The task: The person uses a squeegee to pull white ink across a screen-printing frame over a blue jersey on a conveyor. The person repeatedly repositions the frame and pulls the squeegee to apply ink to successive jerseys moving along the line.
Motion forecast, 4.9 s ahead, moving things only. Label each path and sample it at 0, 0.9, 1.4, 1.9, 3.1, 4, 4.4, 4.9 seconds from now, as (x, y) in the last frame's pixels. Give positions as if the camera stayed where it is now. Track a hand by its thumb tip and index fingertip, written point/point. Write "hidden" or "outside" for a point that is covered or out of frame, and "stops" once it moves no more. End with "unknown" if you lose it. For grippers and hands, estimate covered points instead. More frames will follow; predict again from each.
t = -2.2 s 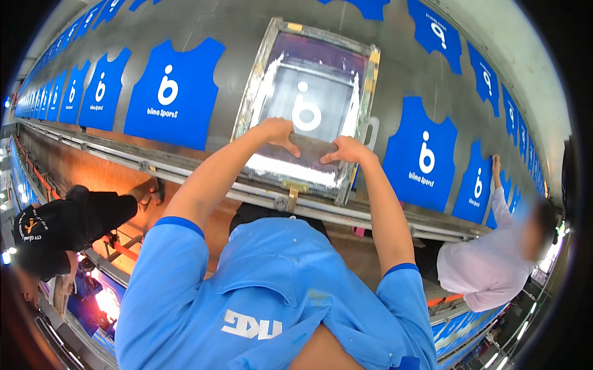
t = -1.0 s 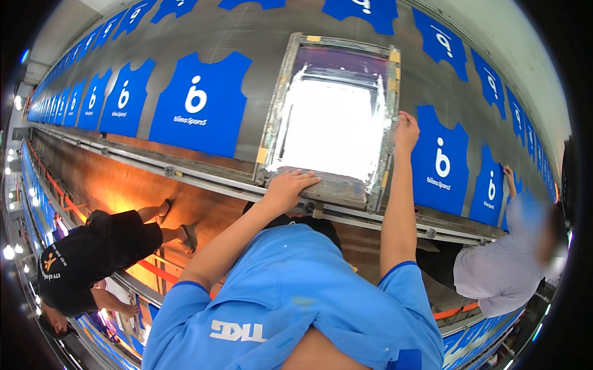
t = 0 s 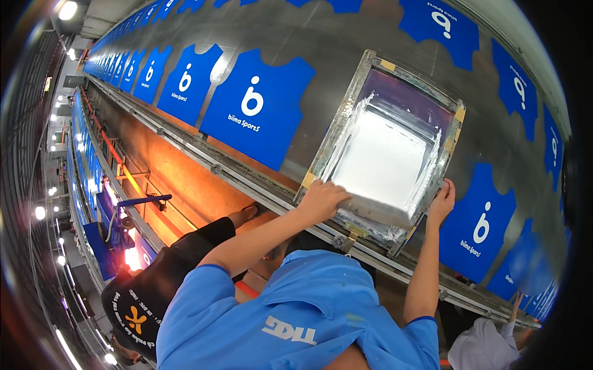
wooden squeegee: (373, 209) (402, 153) (357, 234) (416, 126) (417, 125) (408, 140) (415, 126) (364, 222)
left hand: (335, 203)/(349, 196) (369, 145)/(374, 137) (319, 221)/(337, 213) (385, 118)/(386, 107) (385, 116)/(388, 104) (375, 134)/(378, 125) (384, 119)/(386, 106) (335, 211)/(341, 202)
right hand: (445, 184)/(443, 180) (419, 170)/(427, 165) (383, 251)/(385, 239) (435, 146)/(443, 142) (435, 143)/(444, 141) (430, 159)/(437, 155) (433, 145)/(442, 143) (389, 237)/(395, 227)

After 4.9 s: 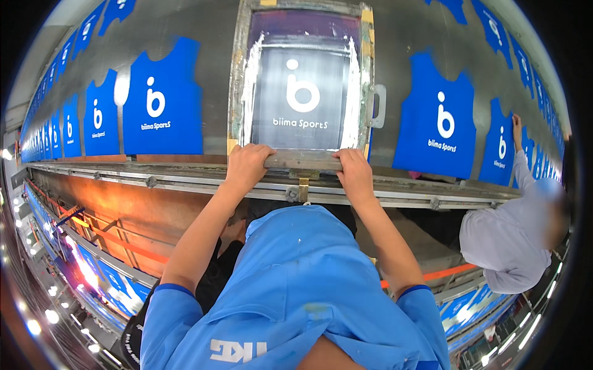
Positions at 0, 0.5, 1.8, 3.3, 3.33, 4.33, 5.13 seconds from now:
wooden squeegee: (303, 161) (311, 129) (302, 154) (167, 55) (170, 55) (152, 129) (155, 148)
metal screen-printing frame: (302, 85) (302, 85) (293, 79) (159, 96) stops
left hand: (268, 162)/(271, 151) (298, 143)/(282, 123) (278, 163)/(280, 152) (152, 72)/(155, 59) (153, 70)/(156, 56) (133, 135)/(136, 129) (137, 150)/(139, 145)
right hand: (337, 166)/(338, 153) (322, 137)/(334, 123) (391, 58)/(387, 53) (182, 55)/(189, 39) (183, 53)/(191, 38) (174, 131)/(172, 121) (177, 154)/(173, 144)

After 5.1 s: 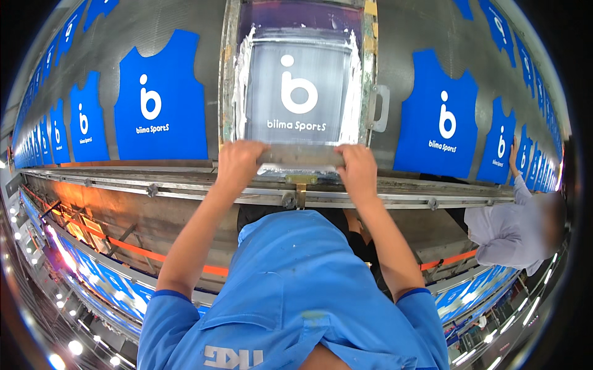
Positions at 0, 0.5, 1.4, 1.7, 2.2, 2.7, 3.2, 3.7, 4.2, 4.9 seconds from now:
wooden squeegee: (301, 155) (316, 37) (307, 120) (316, 31) (306, 129) (311, 139) (313, 89) (299, 43) (292, 168) (216, 155)
metal screen-printing frame: (299, 81) (299, 81) (299, 81) (299, 81) (299, 81) (299, 81) (299, 81) (299, 81) (307, 90) (214, 77)
left hand: (259, 156)/(266, 149) (277, 44)/(274, 27) (266, 124)/(270, 115) (274, 39)/(269, 25) (265, 132)/(269, 125) (297, 153)/(274, 141) (294, 103)/(277, 83) (273, 51)/(275, 38) (259, 179)/(274, 164) (191, 167)/(184, 157)
right hand: (337, 166)/(339, 154) (348, 46)/(363, 41) (348, 128)/(351, 116) (350, 41)/(363, 33) (343, 138)/(346, 127) (332, 151)/(337, 134) (357, 88)/(363, 79) (360, 77)/(362, 75) (369, 70)/(367, 68) (293, 70)/(294, 70)

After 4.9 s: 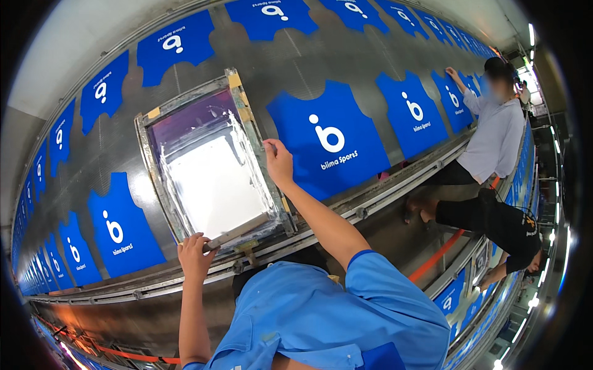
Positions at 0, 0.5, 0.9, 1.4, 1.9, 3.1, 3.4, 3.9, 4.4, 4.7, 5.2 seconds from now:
wooden squeegee: (234, 233) (231, 238) (210, 163) (213, 138) (236, 237) (234, 232) (216, 161) (215, 162) (228, 209) (209, 133) (220, 176)
left hand: (216, 250)/(207, 243) (205, 258)/(208, 246) (186, 184)/(184, 176) (191, 154)/(187, 145) (211, 256)/(213, 241) (208, 245)/(209, 238) (191, 180)/(188, 174) (193, 178)/(189, 173) (201, 222)/(201, 217) (185, 150)/(181, 139) (194, 189)/(192, 186)
right hand: (266, 143)/(266, 144) (261, 146)/(262, 143) (256, 143)/(260, 132) (237, 138)/(242, 126) (269, 230)/(261, 221) (266, 225)/(260, 217) (242, 157)/(245, 144) (240, 159)/(247, 147) (260, 199)/(255, 190) (233, 130)/(240, 117) (247, 171)/(251, 162)

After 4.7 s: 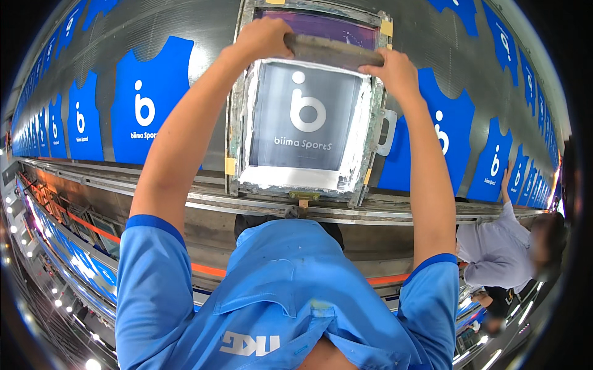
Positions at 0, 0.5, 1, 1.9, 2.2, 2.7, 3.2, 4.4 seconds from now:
wooden squeegee: (332, 53) (318, 107) (307, 162) (323, 49) (303, 98) (258, 175) (158, 155) (151, 59)
metal screen-printing frame: (309, 102) (309, 102) (309, 102) (309, 102) (319, 101) (274, 91) (161, 91) (146, 101)
left hand: (290, 54)/(289, 38) (278, 105)/(277, 101) (285, 167)/(275, 155) (295, 55)/(293, 37) (268, 111)/(278, 92) (229, 188)/(233, 172) (141, 166)/(136, 155) (134, 73)/(138, 57)
right hand: (363, 69)/(375, 60) (352, 120)/(361, 113) (329, 175)/(340, 164) (374, 104)/(378, 100) (372, 86)/(377, 83) (348, 84)/(347, 82) (207, 83)/(210, 81) (166, 65)/(175, 46)

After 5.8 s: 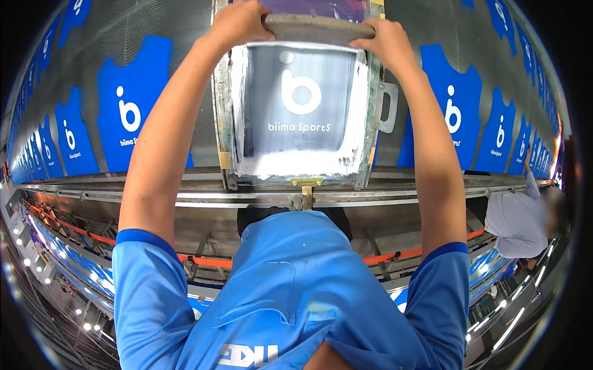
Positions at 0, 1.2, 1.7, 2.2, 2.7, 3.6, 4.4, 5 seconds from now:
wooden squeegee: (316, 30) (320, 23) (310, 160) (318, 35) (315, 83) (316, 123) (318, 81) (238, 167)
metal screen-printing frame: (301, 85) (301, 85) (301, 85) (301, 85) (301, 85) (301, 85) (308, 81) (213, 86)
left hand: (272, 33)/(269, 16) (275, 28)/(271, 11) (265, 161)/(268, 157) (272, 44)/(271, 32) (268, 90)/(266, 83) (297, 137)/(281, 112) (283, 91)/(292, 71) (208, 180)/(206, 165)
right hand: (354, 40)/(361, 28) (352, 33)/(365, 24) (350, 165)/(349, 152) (356, 44)/(366, 31) (351, 94)/(358, 84) (328, 131)/(338, 109) (381, 73)/(386, 66) (322, 50)/(320, 47)

